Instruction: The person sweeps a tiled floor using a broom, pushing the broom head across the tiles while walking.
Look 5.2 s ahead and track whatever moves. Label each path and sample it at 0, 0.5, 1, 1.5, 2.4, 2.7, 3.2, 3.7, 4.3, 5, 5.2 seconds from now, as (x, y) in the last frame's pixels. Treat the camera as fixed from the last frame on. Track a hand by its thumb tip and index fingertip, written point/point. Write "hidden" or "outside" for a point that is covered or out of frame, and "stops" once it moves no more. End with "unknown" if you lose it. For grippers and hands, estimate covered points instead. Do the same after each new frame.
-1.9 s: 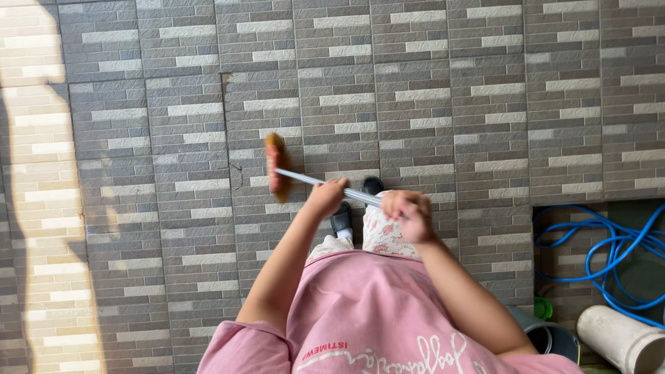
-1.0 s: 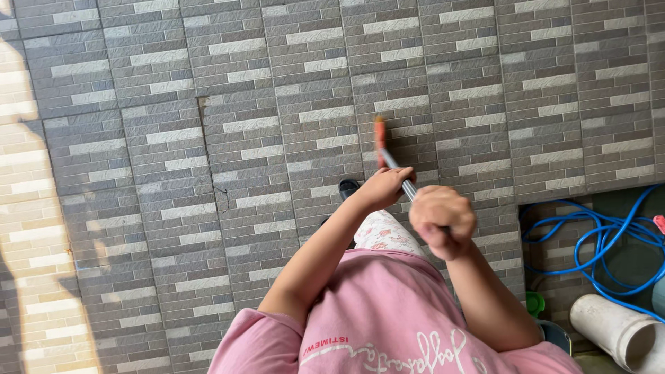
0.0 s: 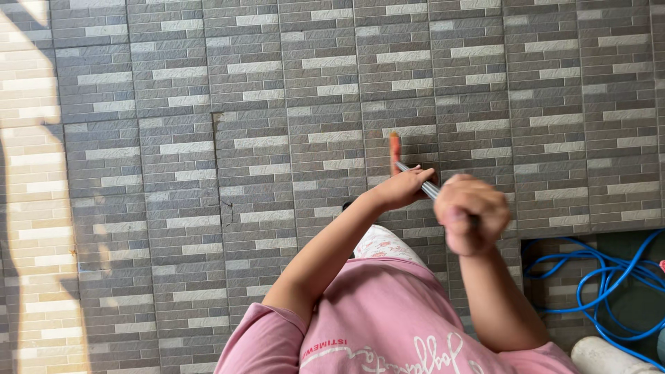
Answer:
broom with orange bristles and gray handle: (403, 168) (308, 172) (357, 129) (389, 99) (367, 67) (344, 70) (241, 101) (336, 38) (252, 67) outside outside
left hand: (429, 194)/(432, 179) (346, 194)/(344, 187) (392, 151)/(393, 141) (407, 145)/(416, 125) (404, 120)/(409, 105) (372, 126)/(376, 114) (298, 126)/(293, 117) (385, 89)/(383, 75) (306, 99)/(303, 94) (412, 43)/(417, 27) (387, 50)/(393, 37)
right hand: (463, 205)/(453, 212) (399, 190)/(400, 206) (505, 123)/(476, 158) (433, 102)/(434, 131) (476, 21)/(456, 70) (358, 44)/(363, 83) (325, 71)/(333, 98) outside/(371, 37) (345, 55)/(350, 74) outside outside

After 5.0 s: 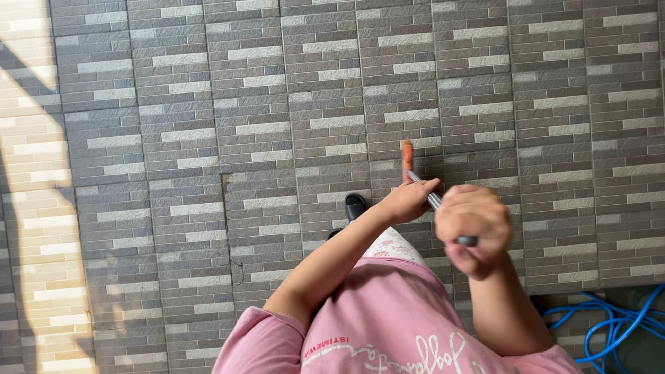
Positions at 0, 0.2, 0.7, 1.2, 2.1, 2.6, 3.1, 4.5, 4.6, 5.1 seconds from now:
broom with orange bristles and gray handle: (415, 178) (390, 170) (292, 167) (413, 151) (304, 144) (431, 99) (311, 102) (266, 77) (274, 70) (380, 42)
left hand: (433, 205)/(437, 191) (406, 202)/(412, 191) (339, 189)/(334, 180) (442, 187)/(445, 170) (346, 164)/(343, 153) (440, 140)/(447, 117) (349, 133)/(347, 123) (317, 113)/(315, 103) (331, 105)/(327, 96) (399, 103)/(407, 79)
right hand: (453, 240)/(461, 244) (417, 224)/(429, 229) (399, 178)/(399, 191) (472, 180)/(485, 192) (413, 153)/(417, 170) (459, 121)/(469, 128) (393, 97)/(396, 112) (346, 69)/(355, 88) (373, 55)/(374, 76) (341, 36)/(357, 47)

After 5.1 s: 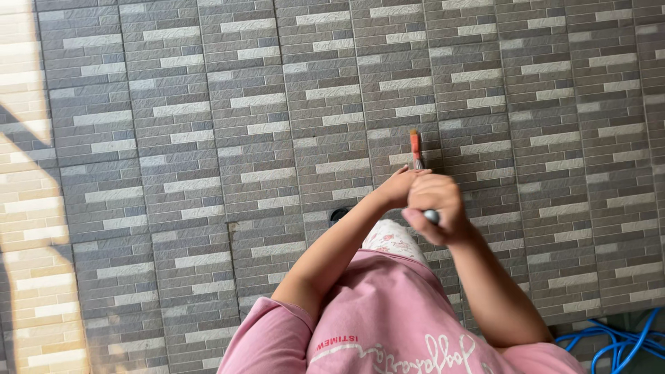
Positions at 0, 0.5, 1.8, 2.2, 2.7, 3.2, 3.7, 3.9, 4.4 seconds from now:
broom with orange bristles and gray handle: (418, 163) (308, 165) (309, 112) (365, 84) (412, 70) (315, 84) (433, 25) (435, 28) (300, 64)
left hand: (426, 195)/(433, 172) (354, 180)/(350, 169) (352, 143)/(346, 134) (411, 114)/(405, 105) (428, 119)/(430, 111) (356, 114)/(351, 105) (459, 79)/(461, 65) (448, 86)/(448, 79) (344, 100)/(341, 92)
right hand: (407, 212)/(419, 214) (402, 166)/(408, 182) (406, 105)/(408, 122) (505, 54)/(503, 81) (475, 63)/(480, 78) (421, 64)/(425, 83) outside (472, 2)/(478, 12) (411, 45)/(414, 63)

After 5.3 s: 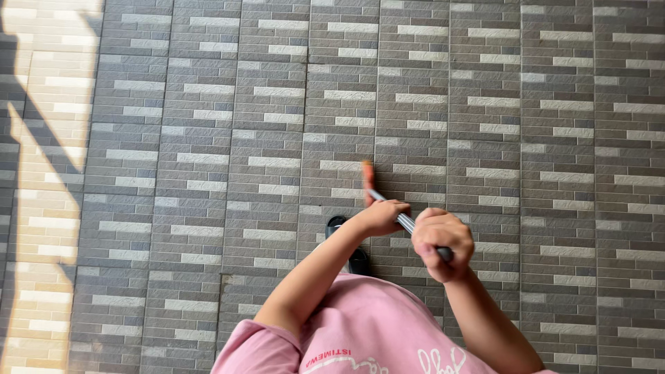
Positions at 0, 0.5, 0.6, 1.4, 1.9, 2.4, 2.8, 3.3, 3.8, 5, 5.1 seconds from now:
broom with orange bristles and gray handle: (377, 196) (300, 184) (315, 179) (334, 165) (316, 151) (373, 150) (287, 148) (354, 119) (373, 101) (423, 64) (399, 74)
left hand: (404, 231)/(406, 218) (344, 206)/(341, 196) (363, 200)/(357, 190) (372, 198)/(371, 194) (368, 178)/(369, 175) (399, 189)/(406, 182) (330, 179)/(329, 171) (405, 153)/(403, 145) (402, 147)/(403, 143) (445, 118)/(452, 110) (428, 125)/(428, 120)
right hand: (419, 245)/(424, 252) (403, 203)/(404, 218) (430, 192)/(429, 211) (405, 189)/(411, 202) (431, 161)/(432, 181) (379, 169)/(390, 181) (363, 172)/(366, 184) (468, 107)/(466, 133) (431, 103)/(435, 118) (485, 28)/(487, 60) (488, 44)/(483, 76)

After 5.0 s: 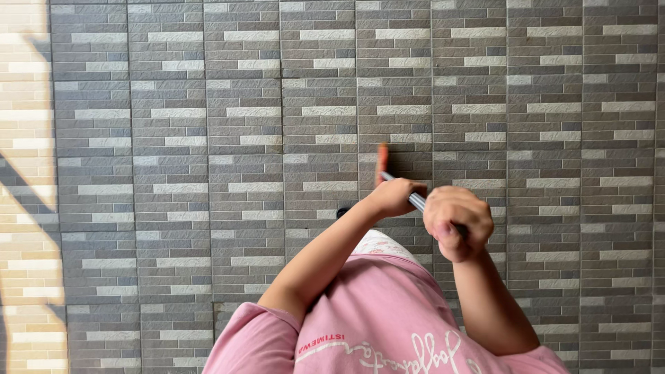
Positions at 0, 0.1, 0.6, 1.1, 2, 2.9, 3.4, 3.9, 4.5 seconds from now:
broom with orange bristles and gray handle: (388, 177) (364, 177) (296, 169) (423, 144) (289, 127) (286, 134) (285, 134) (347, 113) (252, 96)
left hand: (418, 205)/(425, 195) (402, 204)/(402, 198) (340, 179)/(341, 174) (440, 182)/(445, 173) (346, 155)/(344, 149) (333, 157)/(329, 150) (346, 155)/(343, 146) (374, 157)/(383, 149) (310, 122)/(307, 113)
right hand: (441, 220)/(447, 234) (448, 217)/(446, 234) (411, 175)/(401, 193) (461, 182)/(463, 197) (410, 132)/(402, 158) (363, 130)/(363, 147) (394, 126)/(391, 140) (334, 135)/(348, 142) (345, 87)/(347, 111)

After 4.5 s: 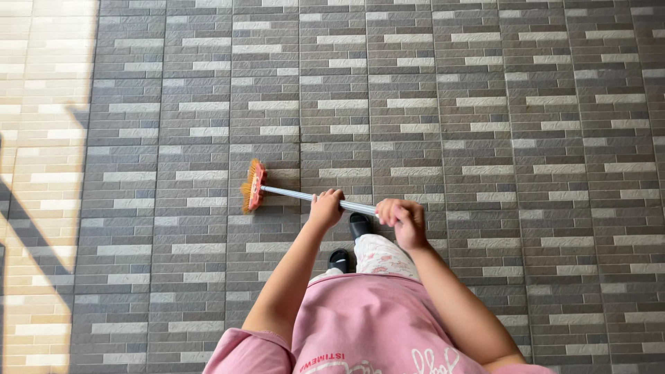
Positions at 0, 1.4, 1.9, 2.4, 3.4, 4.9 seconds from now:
broom with orange bristles and gray handle: (297, 194) (341, 140) (432, 123) (309, 133) (356, 97) (300, 87)
left hand: (343, 207)/(341, 199) (385, 165)/(383, 158) (453, 167)/(454, 161) (346, 162)/(344, 153) (391, 135)/(389, 131) (340, 126)/(337, 120)
right hand: (396, 206)/(397, 225) (457, 135)/(458, 156) (491, 116)/(495, 135) (403, 127)/(402, 144) (433, 64)/(429, 90) (386, 64)/(381, 84)

